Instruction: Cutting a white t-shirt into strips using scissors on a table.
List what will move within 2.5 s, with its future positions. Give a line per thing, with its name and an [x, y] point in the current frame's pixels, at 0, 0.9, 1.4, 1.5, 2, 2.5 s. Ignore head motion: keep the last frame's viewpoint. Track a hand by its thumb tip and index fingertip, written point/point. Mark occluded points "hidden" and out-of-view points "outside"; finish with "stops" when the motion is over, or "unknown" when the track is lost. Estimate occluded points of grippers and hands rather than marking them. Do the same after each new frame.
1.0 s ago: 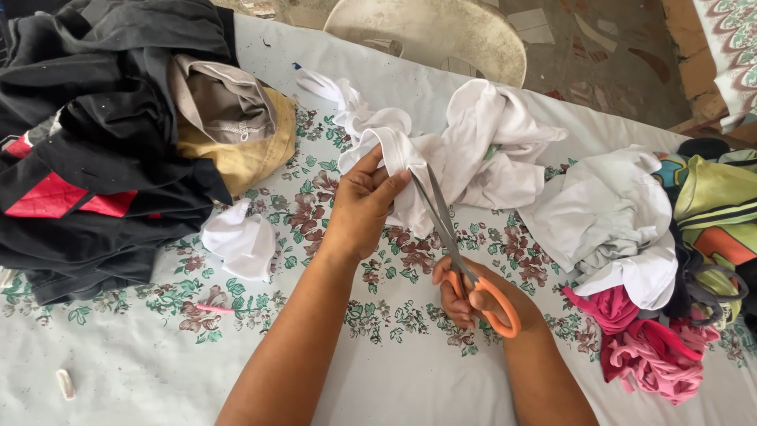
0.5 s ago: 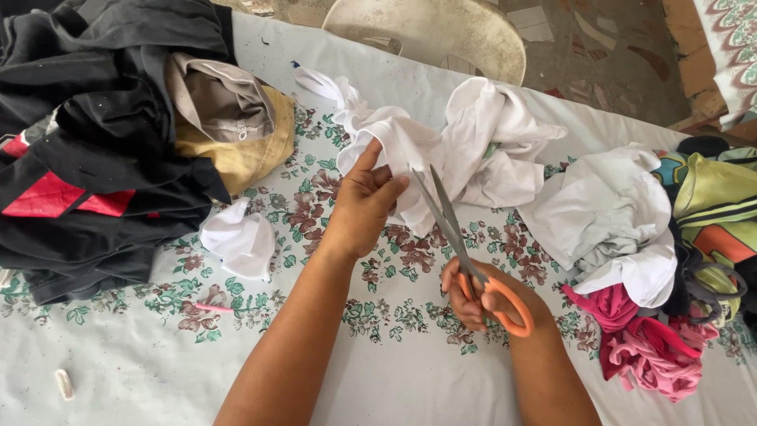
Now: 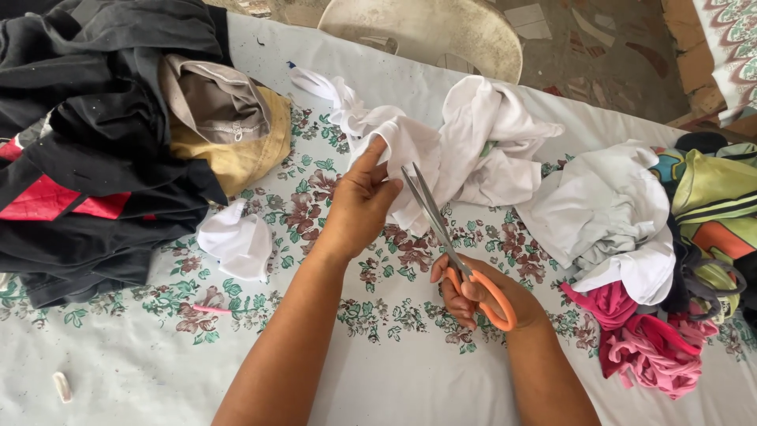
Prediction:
left hand: [399, 184]/[390, 132] [389, 180]/[383, 132] [429, 198]/[405, 146] [425, 187]/[414, 162] [426, 193]/[412, 148] [421, 195]/[411, 141]
right hand: [469, 285]/[439, 282] [459, 282]/[414, 262] [441, 279]/[424, 234] [436, 282]/[424, 233] [443, 283]/[426, 234] [442, 276]/[424, 238]

